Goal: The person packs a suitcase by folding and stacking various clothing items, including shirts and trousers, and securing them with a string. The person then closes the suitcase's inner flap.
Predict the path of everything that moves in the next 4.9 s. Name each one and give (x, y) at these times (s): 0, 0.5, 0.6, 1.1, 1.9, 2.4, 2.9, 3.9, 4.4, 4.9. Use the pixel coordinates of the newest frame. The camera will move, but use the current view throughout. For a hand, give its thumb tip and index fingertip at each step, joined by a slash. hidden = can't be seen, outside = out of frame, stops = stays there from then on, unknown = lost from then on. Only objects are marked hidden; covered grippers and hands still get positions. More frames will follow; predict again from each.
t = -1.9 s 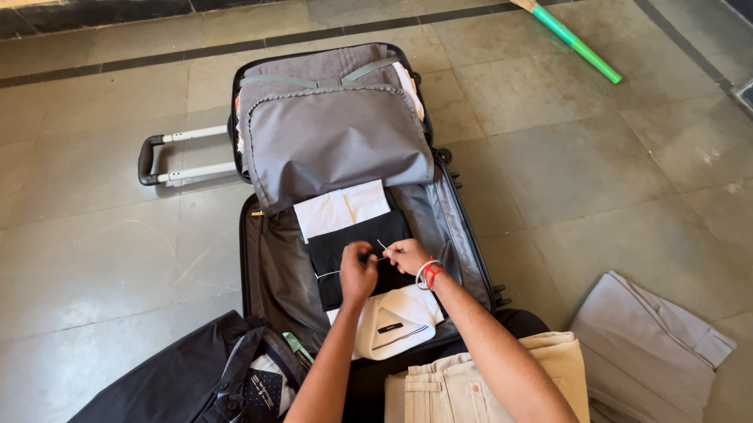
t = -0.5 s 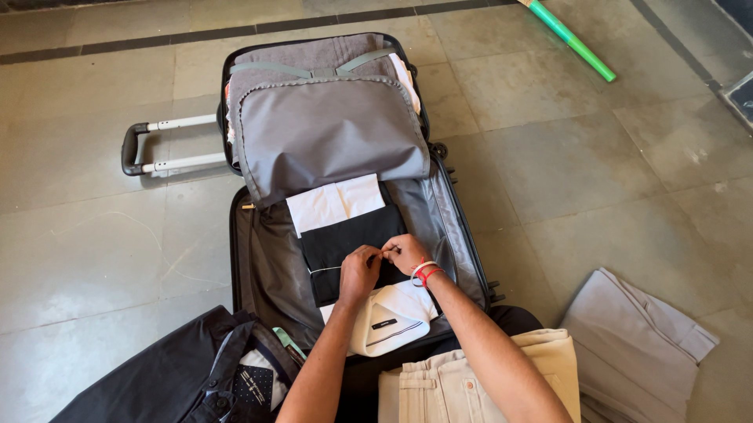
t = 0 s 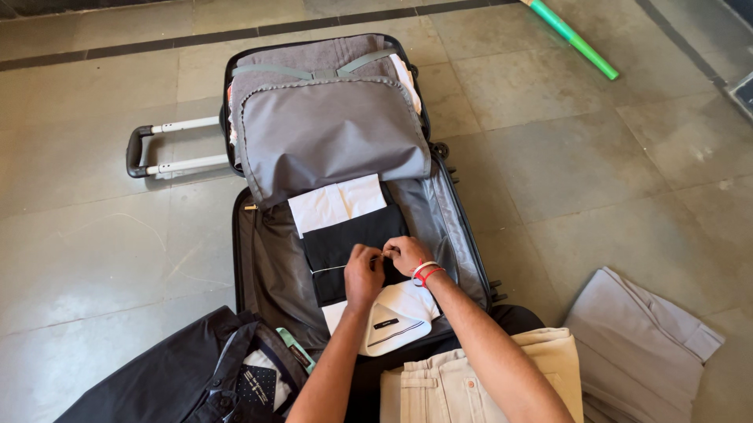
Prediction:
bundle of folded white shirt and black trousers: (353, 254) (353, 254) (353, 254) (353, 254) (361, 255) (343, 257) (326, 268) (348, 243) (347, 238) (353, 242)
white string: (384, 255) (385, 254) (383, 254) (383, 254) (371, 258) (350, 258) (335, 266) (350, 238) (343, 227) (343, 227)
left hand: (379, 257)/(379, 253) (383, 257)/(380, 257) (382, 258)/(379, 258) (379, 259)/(376, 259) (338, 263)/(298, 261) (311, 256)/(297, 253) (301, 266)/(280, 270) (366, 277)/(352, 276) (336, 234)/(323, 242) (263, 180)/(254, 183)
right hand: (386, 251)/(385, 250) (386, 254)/(386, 254) (386, 253)/(386, 252) (391, 247)/(390, 247) (394, 245)/(412, 227) (379, 258)/(382, 230) (367, 269)/(371, 229) (354, 206)/(339, 191) (342, 214)/(330, 187) (316, 224)/(319, 198)

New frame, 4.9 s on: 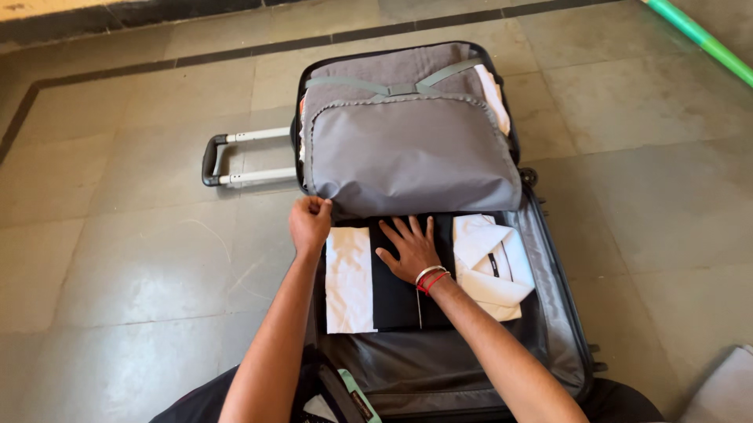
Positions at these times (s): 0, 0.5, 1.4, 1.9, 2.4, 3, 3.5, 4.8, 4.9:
bundle of folded white shirt and black trousers: (418, 276) (416, 275) (413, 275) (411, 271) (412, 277) (413, 275) (409, 265) (403, 278) (403, 278)
left hand: (328, 200)/(319, 202) (310, 191)/(294, 173) (354, 248)/(349, 219) (343, 234)/(347, 217) (414, 277)/(398, 229) (406, 255)/(392, 230) (403, 265)/(381, 242) outside outside
right hand: (379, 250)/(383, 221) (375, 255)/(375, 229) (469, 223)/(480, 211) (470, 212)/(479, 204) (410, 252)/(430, 215) (410, 255)/(431, 220) (417, 266)/(427, 231) outside/(355, 384) outside/(345, 386)

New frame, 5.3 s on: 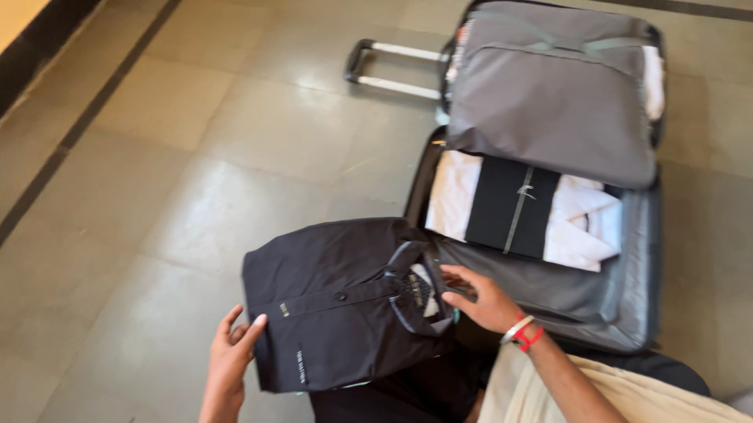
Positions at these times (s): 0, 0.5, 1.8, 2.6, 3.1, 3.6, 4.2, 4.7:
folded black button shirt: (344, 303) (310, 300) (549, 235) (509, 246) (521, 243) (522, 215) (514, 226) (517, 227)
left hand: (261, 319)/(236, 306) (225, 317)/(206, 302) (484, 191)/(478, 176) (447, 236)/(433, 197) (448, 233)/(462, 192) (452, 202)/(438, 164) (448, 212)/(429, 177) (454, 203)/(433, 183)
right hand: (446, 297)/(441, 267) (443, 302)/(438, 279) (611, 241)/(593, 231) (600, 244)/(588, 244) (597, 262)/(601, 235) (602, 229)/(611, 219) (580, 242)/(623, 222) (606, 236)/(623, 221)

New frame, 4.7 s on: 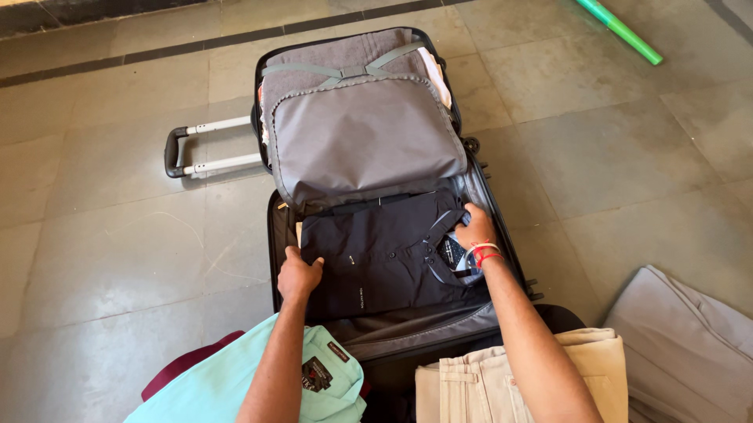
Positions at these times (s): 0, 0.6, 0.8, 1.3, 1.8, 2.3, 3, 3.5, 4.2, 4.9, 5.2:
folded turquoise button shirt: (235, 388) (235, 388) (235, 388) (235, 388) (235, 388) (235, 388) (235, 388) outside outside (271, 361) (272, 376)
left hand: (323, 260)/(296, 250) (320, 252)/(298, 228) (365, 247)/(342, 219) (365, 242)/(335, 220) (394, 241)/(364, 218) (454, 347)/(435, 322) outside/(309, 420) outside outside outside/(139, 388) outside
right hand: (461, 224)/(467, 204) (455, 212)/(459, 187) (398, 238)/(412, 205) (399, 237)/(421, 207) (407, 233)/(435, 204) (442, 246)/(454, 215) (394, 363)/(390, 324) (349, 377)/(344, 339) (358, 367)/(354, 333) (330, 396)/(325, 395) (322, 348)/(311, 350)

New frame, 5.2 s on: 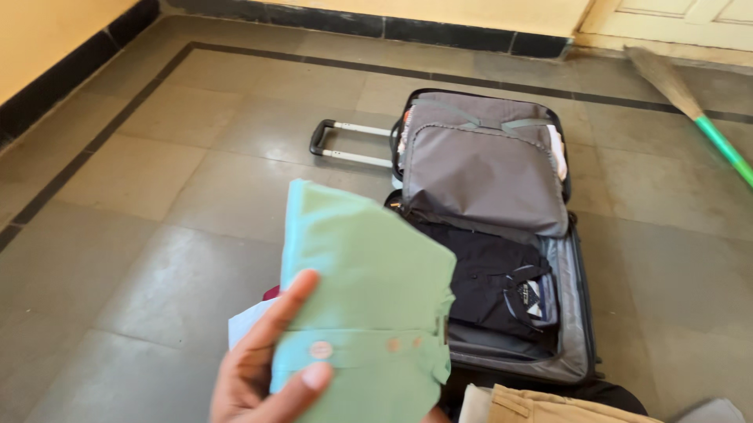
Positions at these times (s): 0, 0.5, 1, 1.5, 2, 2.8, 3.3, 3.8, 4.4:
folded turquoise button shirt: (365, 323) (391, 319) (474, 277) stops
left hand: (324, 367)/(311, 284) (322, 313)/(313, 268) (418, 255)/(419, 223) (398, 265)/(402, 233) (394, 265)/(399, 226) (522, 293)/(526, 289) (500, 281)/(499, 260) (457, 261)/(435, 236) (454, 261)/(443, 234)
right hand: (402, 324)/(389, 324) (457, 301)/(439, 297) (546, 274)/(522, 268) (546, 287)/(554, 262) (542, 275)/(549, 252) (547, 324)/(549, 311) (531, 280)/(540, 278) (464, 279)/(495, 257) (457, 260)/(475, 242)

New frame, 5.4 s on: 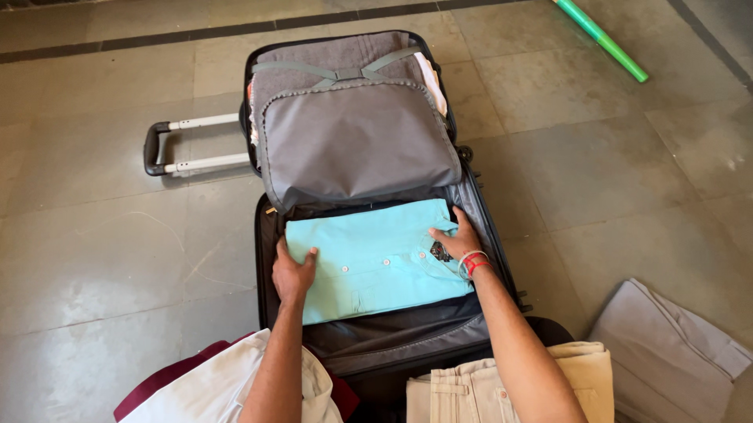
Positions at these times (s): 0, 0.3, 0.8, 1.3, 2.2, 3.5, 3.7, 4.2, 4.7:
left hand: (315, 250)/(284, 237) (317, 253)/(282, 235) (370, 262)/(344, 236) (362, 260)/(343, 233) (354, 264)/(327, 235) (354, 302)/(341, 266) (327, 359)/(303, 331) outside outside
right hand: (430, 231)/(455, 206) (424, 228)/(451, 201) (383, 257)/(399, 228) (384, 255)/(394, 229) (360, 276)/(369, 241) (349, 287)/(354, 256) (333, 304)/(334, 280) (313, 355)/(306, 326) (321, 345)/(310, 335)

